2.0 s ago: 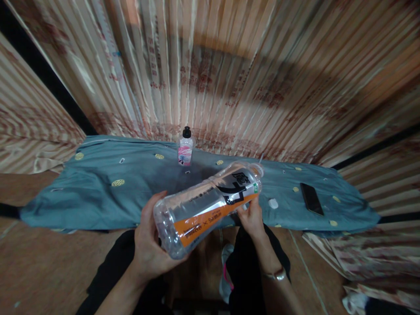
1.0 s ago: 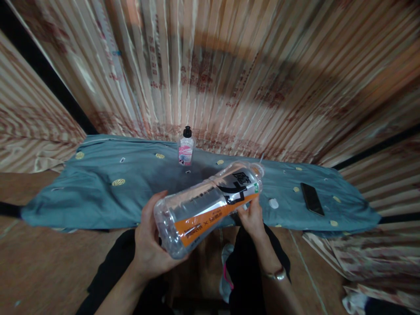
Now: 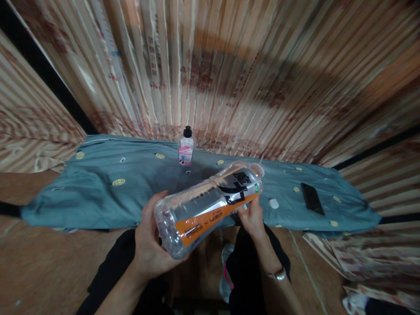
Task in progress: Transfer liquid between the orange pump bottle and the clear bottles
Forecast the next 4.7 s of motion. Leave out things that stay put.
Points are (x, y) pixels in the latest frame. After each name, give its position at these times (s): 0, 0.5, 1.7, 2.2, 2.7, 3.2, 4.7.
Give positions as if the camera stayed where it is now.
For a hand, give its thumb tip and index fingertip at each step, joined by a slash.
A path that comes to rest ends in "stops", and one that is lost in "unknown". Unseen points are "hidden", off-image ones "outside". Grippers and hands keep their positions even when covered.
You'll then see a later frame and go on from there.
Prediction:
large clear bottle with orange label: (206, 207) (207, 207) (205, 206) (205, 205) (206, 205) (204, 204) (202, 199)
left hand: (191, 234)/(166, 191) (191, 235)/(167, 191) (188, 232)/(164, 192) (187, 233)/(164, 191) (189, 232)/(165, 192) (186, 233)/(159, 193) (184, 223)/(163, 184)

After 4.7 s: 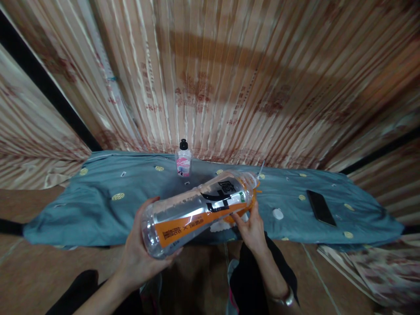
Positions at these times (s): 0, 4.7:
left hand: (178, 239)/(157, 198) (183, 246)/(157, 201)

